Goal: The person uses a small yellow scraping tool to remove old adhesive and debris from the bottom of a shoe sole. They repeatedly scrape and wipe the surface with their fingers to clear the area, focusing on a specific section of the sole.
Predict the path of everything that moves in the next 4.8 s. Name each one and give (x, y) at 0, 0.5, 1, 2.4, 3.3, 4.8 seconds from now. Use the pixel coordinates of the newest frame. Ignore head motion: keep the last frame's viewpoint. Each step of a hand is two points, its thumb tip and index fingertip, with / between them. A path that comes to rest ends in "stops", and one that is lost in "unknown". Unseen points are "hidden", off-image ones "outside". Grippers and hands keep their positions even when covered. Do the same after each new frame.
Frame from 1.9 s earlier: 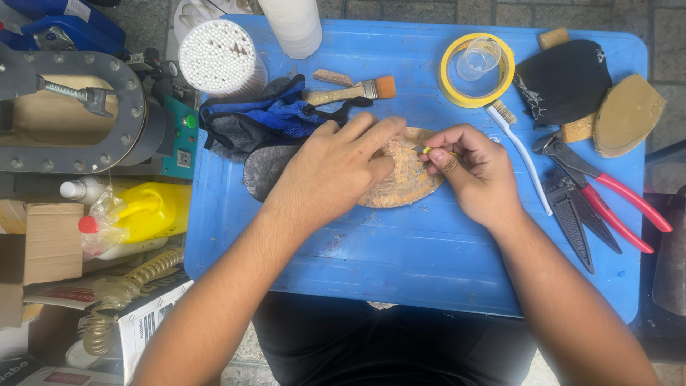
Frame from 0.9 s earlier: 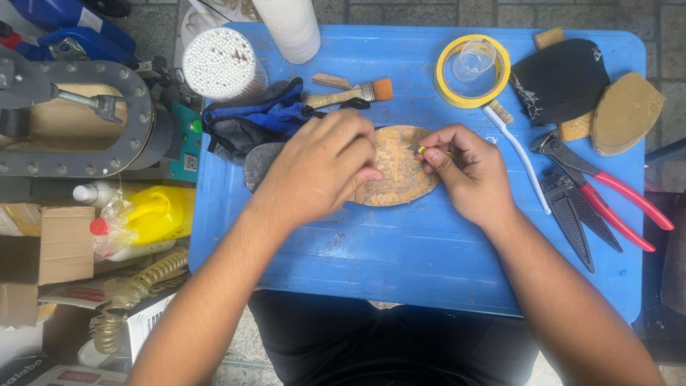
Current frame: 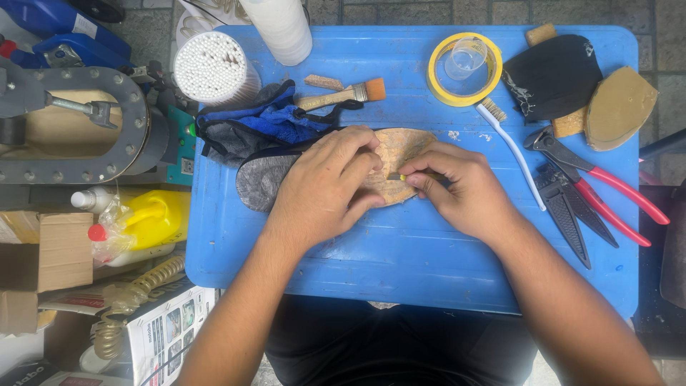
shoe with worn tan sole and black heel: (341, 176) (340, 176) (341, 176) (339, 175) (334, 164) (336, 161)
small yellow scraping tool: (414, 178) (407, 184) (407, 185) (473, 184) stops
left hand: (381, 206)/(374, 168) (379, 211)/(378, 174) (374, 202)/(380, 184) (390, 189)/(377, 177) (391, 189)/(395, 173) (374, 185)/(375, 173)
right hand: (409, 181)/(403, 172) (402, 185)/(395, 179) (412, 186)/(397, 178) (385, 210)/(381, 127) (382, 214)/(386, 125) (389, 210)/(386, 121)

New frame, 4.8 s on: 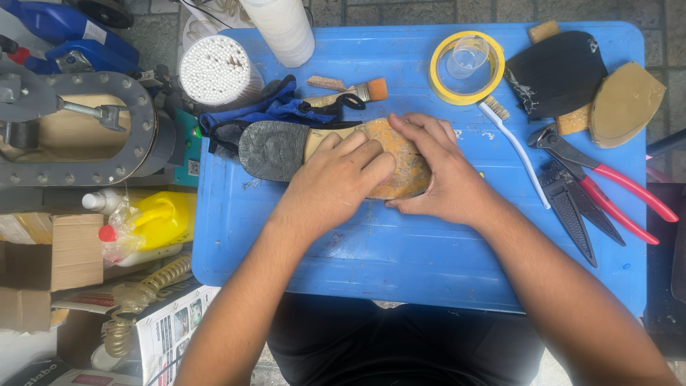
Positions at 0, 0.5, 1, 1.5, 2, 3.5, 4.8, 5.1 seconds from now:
shoe with worn tan sole and black heel: (341, 158) (345, 166) (353, 178) (356, 178) (353, 177) (348, 182) stops
small yellow scraping tool: (479, 176) hidden hidden hidden hidden (447, 223) (395, 197) (395, 194)
left hand: (378, 181)/(379, 169) (382, 192)/(391, 172) (397, 191)/(404, 177) (387, 173)/(386, 166) (383, 191)/(405, 180) (376, 161)/(380, 144) stops
right hand: (393, 207)/(390, 118) (411, 209)/(393, 119) (427, 211)/(393, 131) (422, 207)/(405, 156) (418, 209)/(407, 163) (457, 230)/(455, 218) (396, 205)/(395, 190) (394, 201)/(394, 189)

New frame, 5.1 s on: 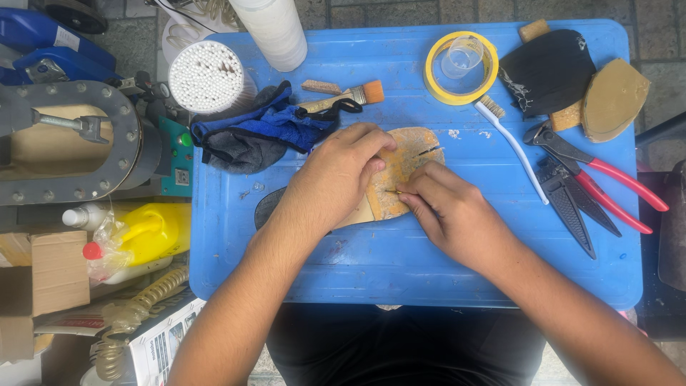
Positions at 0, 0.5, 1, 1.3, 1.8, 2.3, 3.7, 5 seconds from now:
small yellow scraping tool: (408, 195) (408, 195) (405, 196) (402, 200) (432, 185) hidden hidden hidden
left hand: (385, 164)/(392, 145) (386, 163)/(391, 145) (384, 161)/(391, 144) (381, 162)/(389, 145) (391, 186)/(385, 174) (378, 203)/(373, 198) (400, 205)/(393, 184) (389, 207)/(387, 185)
right hand: (403, 202)/(403, 190) (408, 204)/(408, 191) (402, 205)/(400, 193) (398, 206)/(395, 192) (426, 194)/(425, 183) (435, 217)/(437, 192) (393, 219)/(389, 145) (390, 228)/(388, 147)

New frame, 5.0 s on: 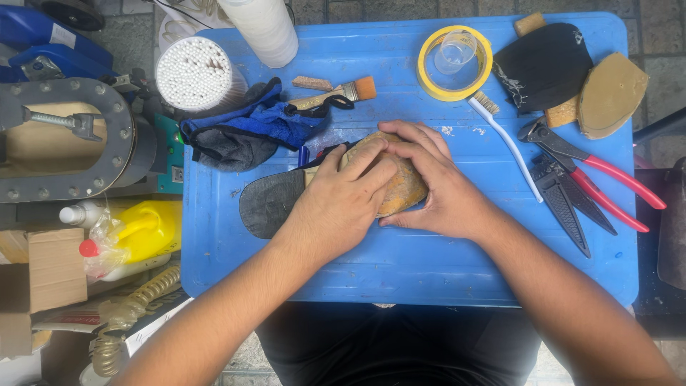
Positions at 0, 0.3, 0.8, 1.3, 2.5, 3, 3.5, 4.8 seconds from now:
left hand: (382, 207)/(380, 184) (391, 206)/(388, 185) (383, 182)/(373, 168) (364, 180)/(362, 170) (357, 165)/(360, 158) (344, 160)/(364, 149) (346, 158)/(362, 149) (339, 161)/(365, 140)
right hand: (383, 228)/(381, 146) (384, 228)/(381, 148) (382, 228)/(380, 155) (422, 224)/(443, 159) (392, 203)/(395, 193) (392, 191)/(398, 188) (392, 202)/(403, 196) (389, 195)/(393, 197)

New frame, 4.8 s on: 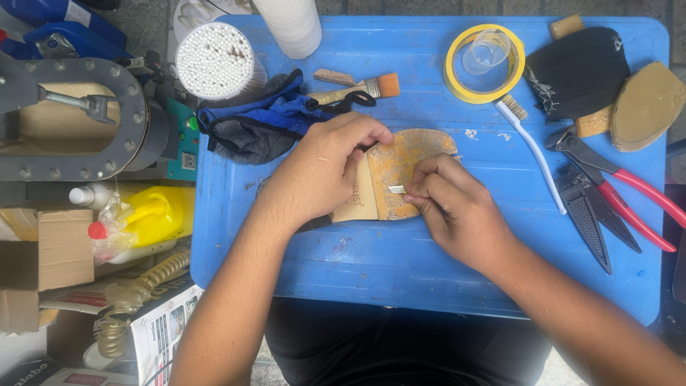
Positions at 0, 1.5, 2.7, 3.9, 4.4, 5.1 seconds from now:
small yellow scraping tool: (413, 191) (408, 185) hidden (464, 209) stops
left hand: (359, 157)/(388, 137) (357, 155)/(391, 133) (390, 194)/(395, 184) (404, 175)/(401, 163) (401, 187)/(408, 171) (400, 203)/(398, 174)
right hand: (409, 195)/(414, 196) (405, 183)/(411, 183) (449, 157)/(453, 149) (431, 202)/(425, 179) stops

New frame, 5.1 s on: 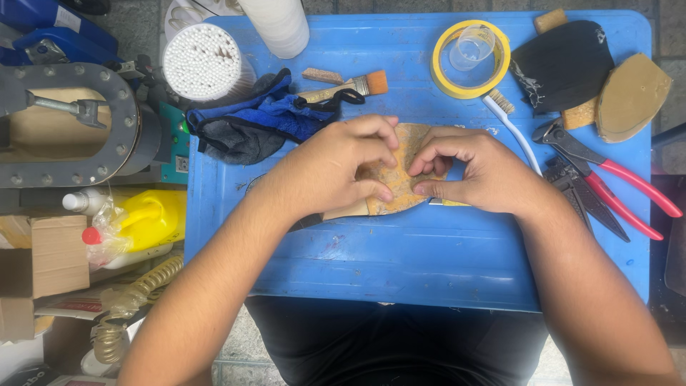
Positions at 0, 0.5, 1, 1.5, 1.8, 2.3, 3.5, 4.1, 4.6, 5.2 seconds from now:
small yellow scraping tool: (452, 204) (452, 204) (452, 204) (452, 204) (452, 204) (452, 204) (445, 158) (439, 164) (436, 164) (441, 163)
left hand: (390, 199)/(387, 171) (394, 154)/(381, 142) (380, 186)/(378, 182) (369, 135)/(357, 130) (375, 177)/(374, 155) (370, 172)/(369, 128) (379, 218)/(371, 134) stops
right hand: (417, 197)/(414, 177) (419, 197)/(414, 178) (415, 200)/(414, 181) (420, 188)/(421, 171) (431, 153)/(430, 121) (450, 155)/(435, 130) (460, 170)/(439, 146) (428, 166)/(437, 160) (426, 162)/(430, 160) (435, 165)/(437, 162)

